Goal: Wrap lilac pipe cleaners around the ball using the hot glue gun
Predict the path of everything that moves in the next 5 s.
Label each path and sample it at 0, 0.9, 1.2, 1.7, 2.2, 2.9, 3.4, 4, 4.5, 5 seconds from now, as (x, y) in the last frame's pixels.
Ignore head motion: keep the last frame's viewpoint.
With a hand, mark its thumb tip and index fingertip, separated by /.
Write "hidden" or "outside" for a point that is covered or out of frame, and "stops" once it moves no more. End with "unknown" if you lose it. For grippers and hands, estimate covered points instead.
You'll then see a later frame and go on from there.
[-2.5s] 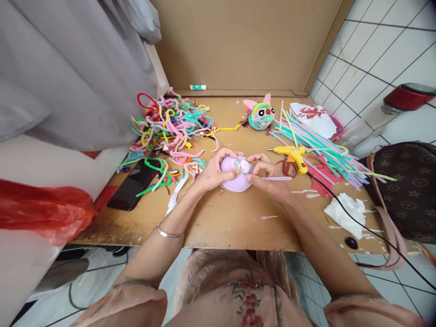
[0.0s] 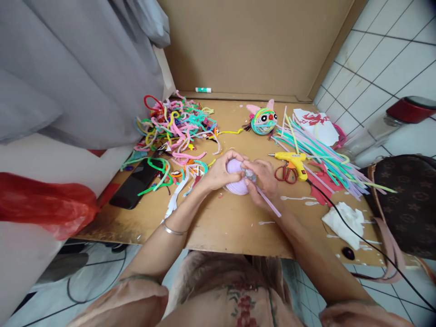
lilac pipe cleaner: (267, 200) (267, 201) (268, 201) (268, 201) (267, 201) (266, 201) (266, 200) (267, 198) (270, 195) (259, 190)
right hand: (247, 181)/(242, 163) (246, 181)/(238, 166) (248, 181)/(247, 161) (249, 179)/(250, 160) (247, 181)/(243, 168) (246, 183)/(238, 171) (247, 182)/(239, 171) (249, 178)/(241, 170) (249, 177)/(248, 168) (246, 184)/(251, 178)

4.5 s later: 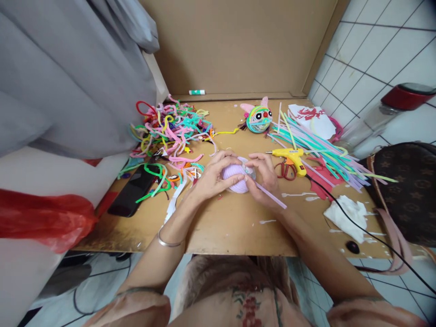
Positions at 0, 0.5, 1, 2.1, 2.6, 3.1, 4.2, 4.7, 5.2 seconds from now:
lilac wrapped ball: (237, 176) (237, 175) (237, 175) (237, 173) (239, 173) (231, 167) (233, 173) stops
lilac pipe cleaner: (268, 193) (257, 189) (273, 178) (272, 177) (272, 177) hidden hidden hidden hidden
yellow hot glue gun: (290, 156) (290, 156) (290, 156) (290, 156) (290, 156) (290, 156) (268, 153) (264, 154) (263, 155)
left hand: (243, 178)/(242, 167) (239, 174)/(239, 165) (239, 174)/(239, 165) (243, 185)/(241, 161) (250, 196)/(242, 163) (238, 175)/(226, 155) (235, 182)/(233, 158) stops
right hand: (246, 177)/(245, 167) (244, 183)/(248, 177) (251, 174)/(254, 183) (249, 173)/(253, 181) (247, 172)/(250, 180) (270, 160)/(269, 153) (268, 160)/(277, 160) (266, 163)/(275, 165) (266, 164)/(274, 166)

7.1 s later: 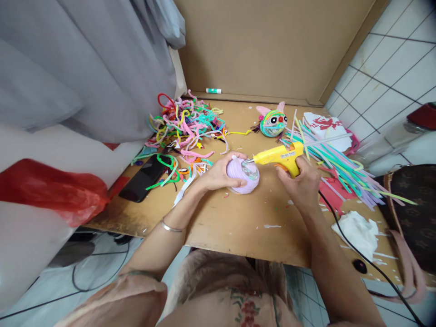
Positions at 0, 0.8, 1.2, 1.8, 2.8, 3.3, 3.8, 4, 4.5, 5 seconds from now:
lilac pipe cleaner: hidden hidden hidden hidden (273, 167) (273, 173) (271, 176) stops
yellow hot glue gun: (281, 156) (277, 159) (277, 159) (298, 157) (298, 167) stops
left hand: (245, 185)/(245, 161) (244, 186)/(245, 161) (244, 186)/(245, 161) (245, 186)/(245, 161) (246, 186)/(248, 163) (245, 182)/(247, 163) (239, 172)/(246, 163) (241, 173)/(246, 163) (242, 173)/(246, 162) (235, 174)/(246, 162)
right hand: (280, 167)/(293, 173) (278, 169)/(290, 175) (277, 168)/(292, 175) (290, 163)/(299, 166) (254, 171)/(254, 174) (257, 174)/(256, 179) (255, 176)/(254, 181) stops

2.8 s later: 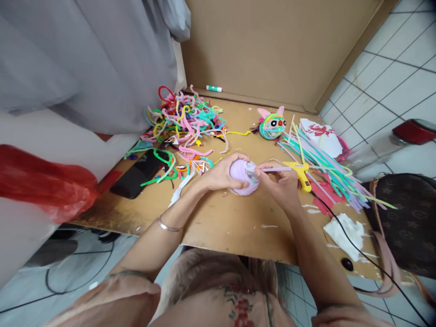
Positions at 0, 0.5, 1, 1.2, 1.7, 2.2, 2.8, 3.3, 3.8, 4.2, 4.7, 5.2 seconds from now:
lilac pipe cleaner: (274, 169) (273, 174) (271, 177) (270, 177) (269, 178) (268, 178) (268, 178) (267, 178) (267, 179) (267, 179) (266, 180) (266, 191)
left hand: (245, 186)/(248, 163) (245, 182)/(247, 163) (240, 172)/(246, 163) (242, 173)/(246, 164) (243, 173)/(246, 163) (236, 173)/(246, 163) (239, 174)/(244, 163) (241, 174)/(244, 163) stops
right hand: (256, 172)/(255, 175) (258, 175)/(257, 179) (255, 176)/(255, 181) (255, 177)/(255, 182) (254, 178)/(253, 183) (253, 177)/(252, 183) (253, 178)/(252, 183) (253, 179)/(252, 183) (253, 179)/(252, 184) (253, 179)/(252, 184) (252, 179)/(252, 184) (247, 180)/(249, 164)

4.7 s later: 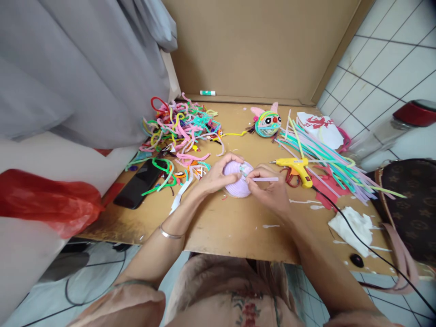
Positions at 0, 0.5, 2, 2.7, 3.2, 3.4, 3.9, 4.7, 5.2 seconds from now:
lilac pipe cleaner: (263, 179) (263, 191) (262, 196) (260, 196) (257, 194) (257, 194) (258, 196) (263, 194) (265, 193)
right hand: (249, 179)/(249, 185) (244, 181)/(244, 165) (239, 184)/(238, 171) (240, 184)/(238, 167) (240, 187)/(240, 175) (239, 187)/(242, 166) (236, 187)/(239, 169) (247, 182)/(252, 186) (247, 182)/(251, 187)

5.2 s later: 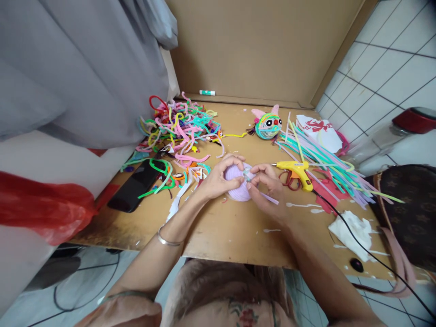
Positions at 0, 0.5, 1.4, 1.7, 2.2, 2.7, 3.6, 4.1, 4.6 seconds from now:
lilac pipe cleaner: (266, 197) (268, 195) (269, 191) (270, 190) (264, 185) hidden hidden hidden hidden
yellow hot glue gun: (296, 170) (296, 170) (296, 170) (296, 170) (296, 170) (292, 166) (280, 156) (276, 159) (275, 160)
left hand: (243, 181)/(241, 172) (246, 185)/(243, 173) (253, 206)/(249, 173) (252, 193)/(248, 172) (248, 190)/(243, 168) (245, 186)/(237, 162) (240, 187)/(238, 165) stops
right hand: (249, 185)/(253, 191) (250, 183)/(254, 190) (251, 180)/(255, 186) (251, 181)/(254, 186) (252, 182)/(256, 186) (281, 161)/(289, 164) (278, 167)/(287, 165) (275, 169)/(283, 165) (275, 169)/(282, 166)

